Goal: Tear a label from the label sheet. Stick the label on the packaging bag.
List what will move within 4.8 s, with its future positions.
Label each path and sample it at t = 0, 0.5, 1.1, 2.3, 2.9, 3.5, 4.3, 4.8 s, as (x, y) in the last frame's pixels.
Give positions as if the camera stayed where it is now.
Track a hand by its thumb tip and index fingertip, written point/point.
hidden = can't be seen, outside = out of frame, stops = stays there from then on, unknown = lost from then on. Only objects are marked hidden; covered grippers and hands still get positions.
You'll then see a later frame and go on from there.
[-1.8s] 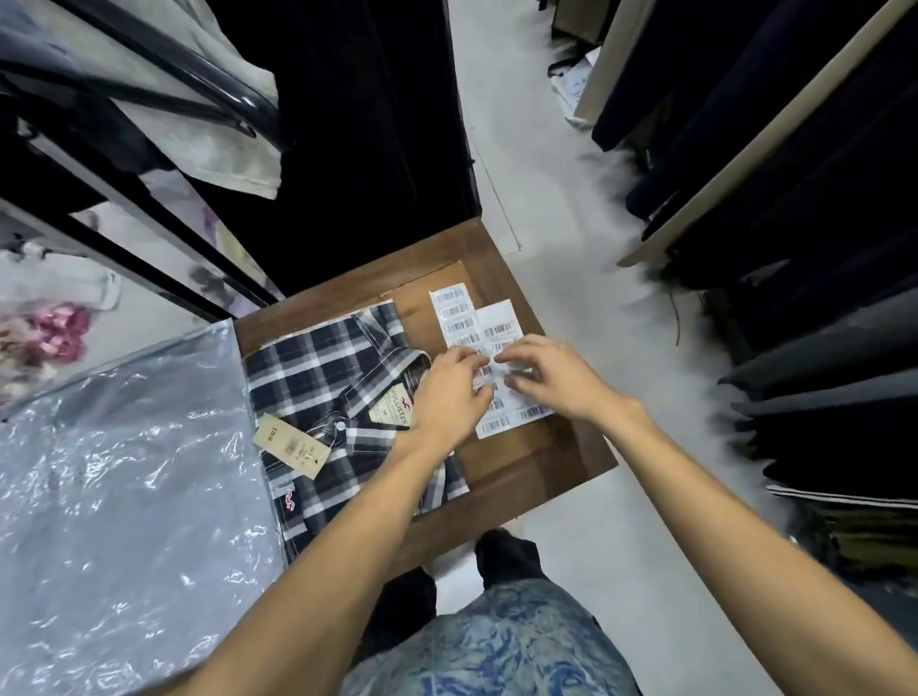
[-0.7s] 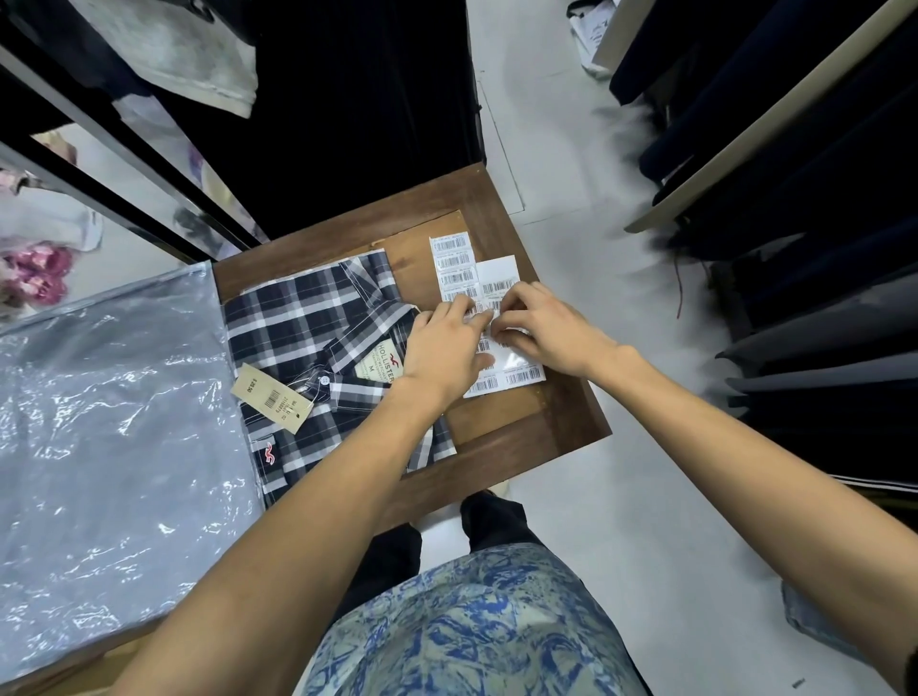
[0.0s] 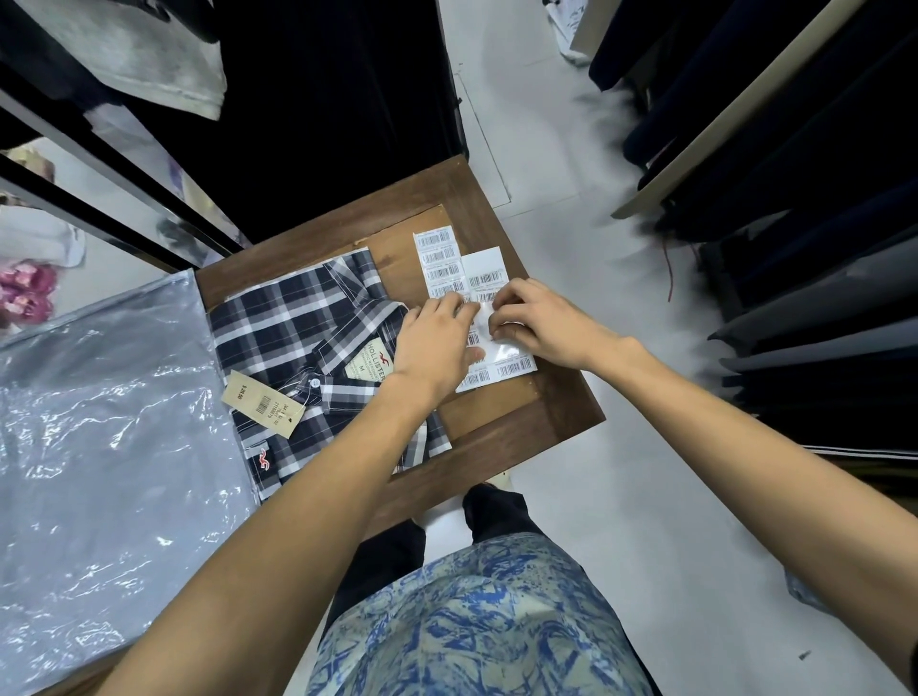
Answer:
small white barcode label: hidden hidden (503, 330) (505, 331) (511, 329) (447, 301) (37, 310) outside
left hand: (483, 346)/(472, 299) (489, 349)/(482, 321) (486, 337)/(486, 343) (503, 334)/(494, 341) (514, 331)/(503, 336) (429, 307)/(426, 326) outside/(14, 335) outside
right hand: (498, 335)/(497, 332) (502, 334)/(500, 332) (500, 350)/(496, 317) (513, 332)/(511, 319) (511, 336)/(518, 330) (462, 305)/(455, 295) (63, 294)/(42, 284) outside

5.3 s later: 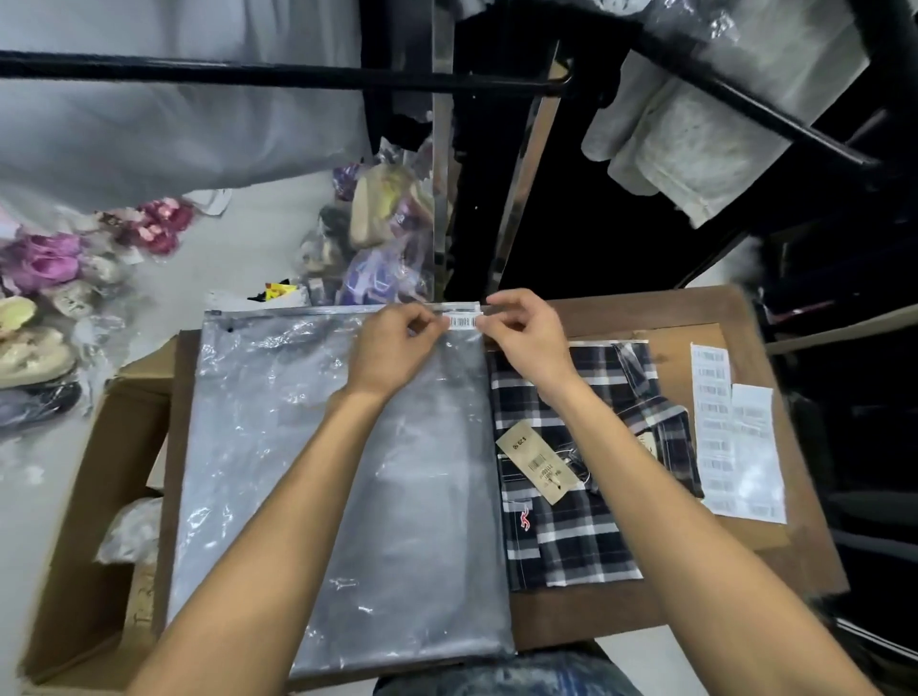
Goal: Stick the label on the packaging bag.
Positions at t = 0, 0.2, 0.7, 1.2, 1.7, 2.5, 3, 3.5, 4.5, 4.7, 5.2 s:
right hand: (476, 322)/(488, 306) (470, 322)/(495, 310) (469, 319)/(494, 309) (467, 319)/(486, 311) (466, 320)/(472, 320) (456, 327)/(447, 313) (497, 334)/(485, 319) (451, 345)/(443, 324) (456, 345)/(447, 333) (482, 343)/(468, 332) (500, 345)/(490, 332)

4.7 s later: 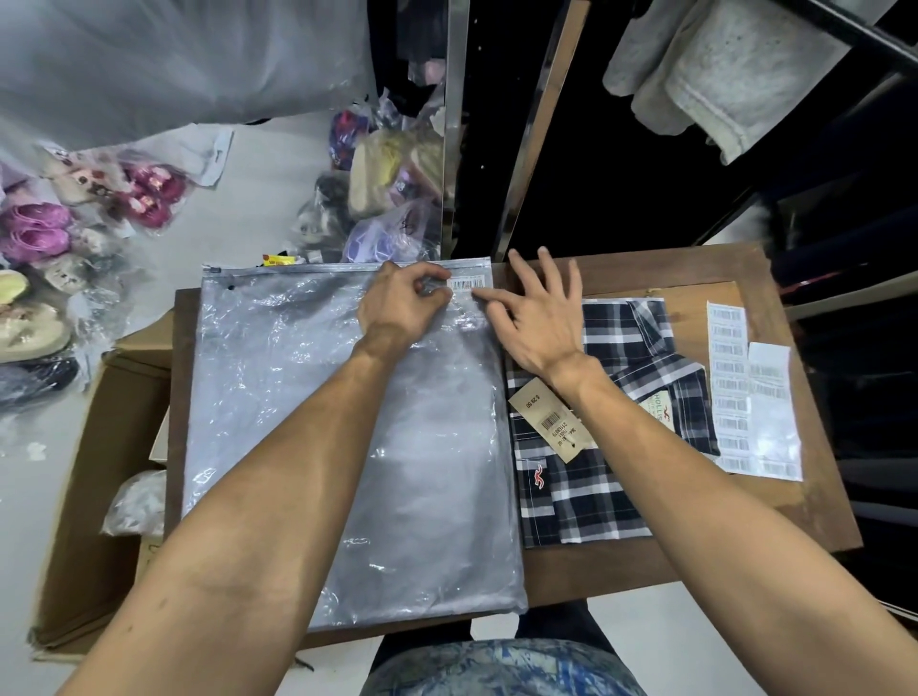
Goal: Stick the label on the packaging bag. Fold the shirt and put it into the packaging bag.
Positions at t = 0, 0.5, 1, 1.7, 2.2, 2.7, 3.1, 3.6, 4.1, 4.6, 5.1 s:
small white barcode label: (468, 284) (468, 286) (468, 286) (495, 373) (477, 494) (492, 613) stops
gray plastic zip packaging bag: (356, 431) (356, 431) (349, 446) (307, 445) (297, 405) (281, 438) (301, 443) (308, 458) (314, 463) (327, 465) (342, 466)
folded dark plaid shirt: (605, 419) (605, 419) (606, 424) (614, 431) (611, 444) (593, 485) (601, 492) (619, 494) (612, 474) (609, 451) (597, 466)
left hand: (450, 287)/(446, 272) (453, 288)/(447, 273) (490, 328)/(451, 293) (483, 415)/(471, 355) (422, 496)/(460, 437) (487, 421)/(453, 418) (460, 436)/(450, 445) (451, 465)/(440, 471) (458, 465)/(449, 476) (469, 453)/(457, 469) (490, 459)/(479, 474)
right hand: (494, 299)/(478, 290) (512, 302)/(501, 291) (553, 359)/(547, 316) (567, 448)/(554, 361) (562, 465)/(553, 373) (555, 489)/(543, 412) (524, 498)/(490, 456) (506, 469)/(514, 463) (538, 425)/(542, 436) (515, 408)/(521, 391) (553, 342)/(545, 318)

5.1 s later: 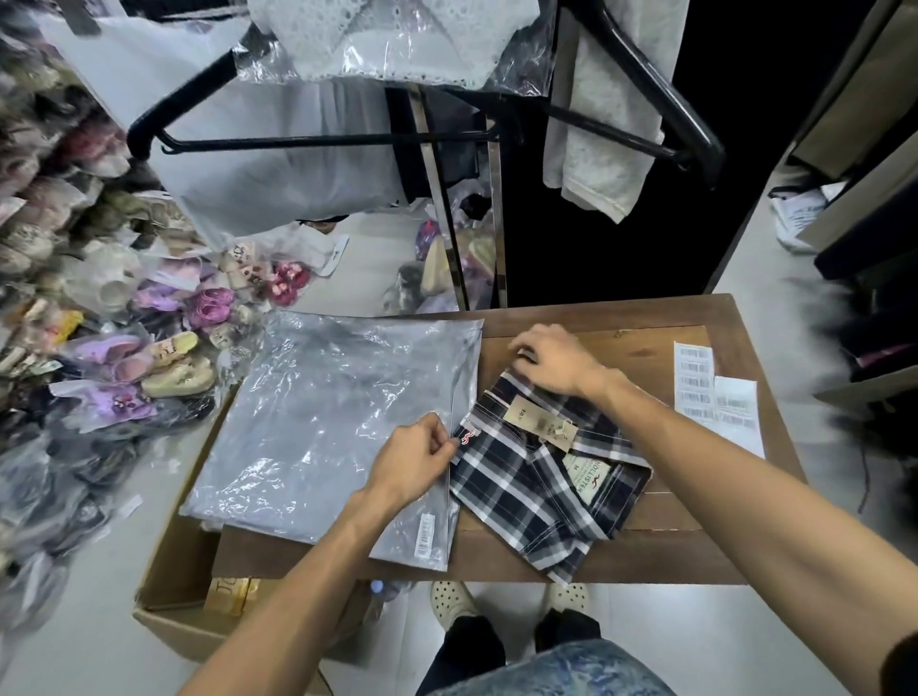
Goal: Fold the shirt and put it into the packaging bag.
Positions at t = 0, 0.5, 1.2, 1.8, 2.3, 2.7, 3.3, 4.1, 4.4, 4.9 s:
folded dark plaid shirt: (549, 462) (554, 455) (537, 469) (530, 465) (511, 455) (504, 446) (466, 440) (432, 446) (428, 450) (401, 450)
left hand: (454, 440)/(444, 449) (464, 438)/(451, 447) (471, 448)/(460, 453) (466, 455)/(459, 461) (457, 446)/(452, 453) (462, 422)/(461, 441) (478, 435)/(471, 450) (486, 435)/(474, 453) stops
right hand: (516, 359)/(517, 345) (549, 381)/(552, 369) (512, 370)/(520, 372) (565, 409)/(570, 392) (557, 449)/(548, 411) (541, 456)/(540, 429) (519, 403)/(516, 404) (513, 446)/(498, 432) (504, 464)/(493, 450) (528, 395)/(490, 421)

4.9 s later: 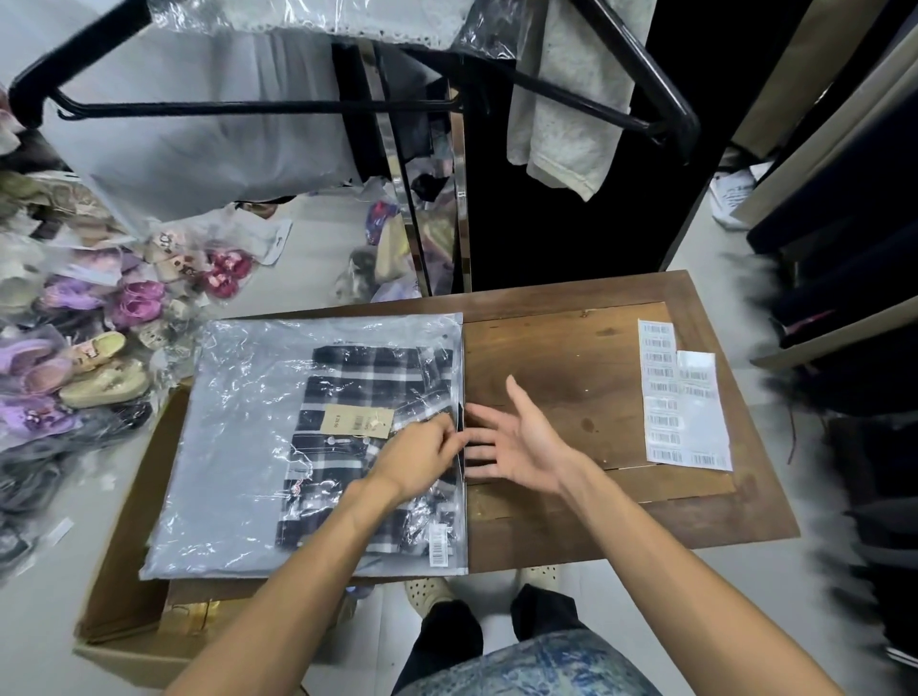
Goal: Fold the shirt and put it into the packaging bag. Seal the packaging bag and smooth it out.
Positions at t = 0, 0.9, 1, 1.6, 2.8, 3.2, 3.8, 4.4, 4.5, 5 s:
gray plastic zip packaging bag: (318, 445) (317, 441) (318, 441) (324, 437) (322, 438) (320, 439) (315, 438) (329, 441) (327, 441) (336, 428)
folded dark plaid shirt: (373, 448) (349, 441) (338, 439) (343, 432) stops
left hand: (468, 429)/(453, 449) (463, 432)/(450, 447) (462, 431)/(449, 445) (467, 413)/(459, 430) (446, 375)/(440, 328) (456, 383)/(450, 308) (456, 375)/(445, 304) (466, 476)/(448, 381) (469, 478)/(449, 381) (483, 455)/(451, 363)
right hand: (503, 381)/(463, 410) (486, 353)/(417, 388) (477, 352)/(412, 387) (498, 313)/(484, 330) (449, 310)/(465, 333) (458, 342)/(467, 355) (467, 388)/(471, 397) (461, 386)/(469, 392) (461, 387)/(469, 394) (476, 410)/(479, 414)

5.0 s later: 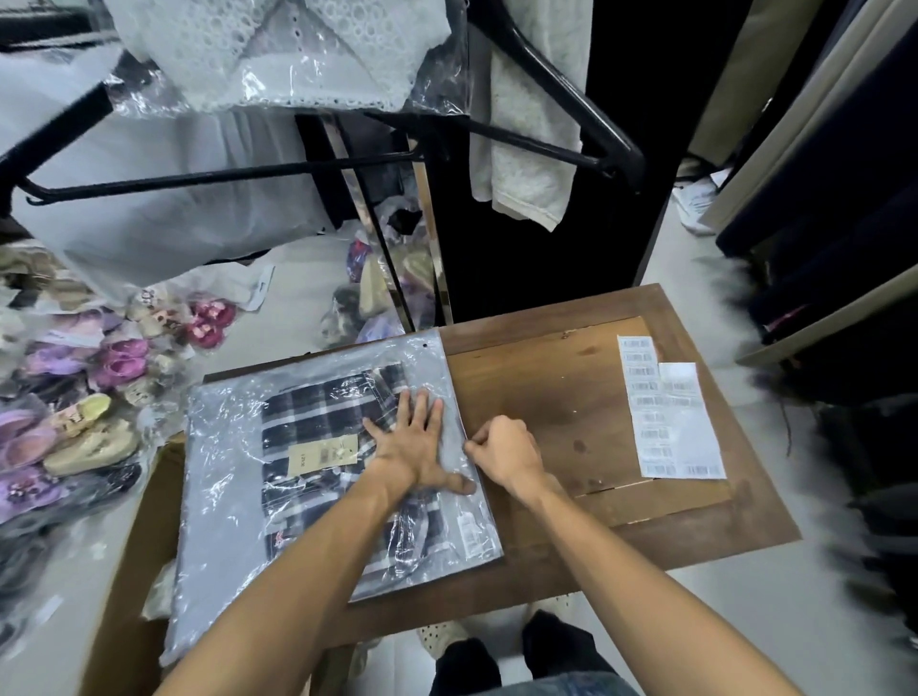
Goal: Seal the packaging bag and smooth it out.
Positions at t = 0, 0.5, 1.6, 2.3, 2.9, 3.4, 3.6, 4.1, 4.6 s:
small white barcode label: (470, 532) (470, 532) (470, 532) (470, 532) (522, 490) (517, 378) (500, 359) (498, 328) (509, 327)
gray plastic zip packaging bag: (327, 476) (328, 465) (316, 478) (346, 477) (361, 486) (447, 512) (446, 496) (454, 474) (458, 465)
folded dark plaid shirt: (349, 474) (349, 474) (349, 474) (371, 483) (374, 482) (442, 478) (437, 460) (443, 434) (453, 438)
left hand: (478, 489)/(438, 398) (480, 471)/(448, 392) (487, 540)/(462, 441) (428, 469)/(420, 439) (402, 452)/(391, 413) (423, 497)/(408, 456) (422, 488)/(407, 438) (431, 470)/(406, 420) (442, 430)/(414, 415)
right hand: (467, 442)/(470, 446) (475, 457)/(479, 462) (493, 517)/(497, 520) (539, 512)/(544, 506) (419, 509)/(438, 475) (454, 462)/(484, 412) (457, 445)/(476, 397) (475, 462)/(485, 401) (471, 429)/(491, 400)

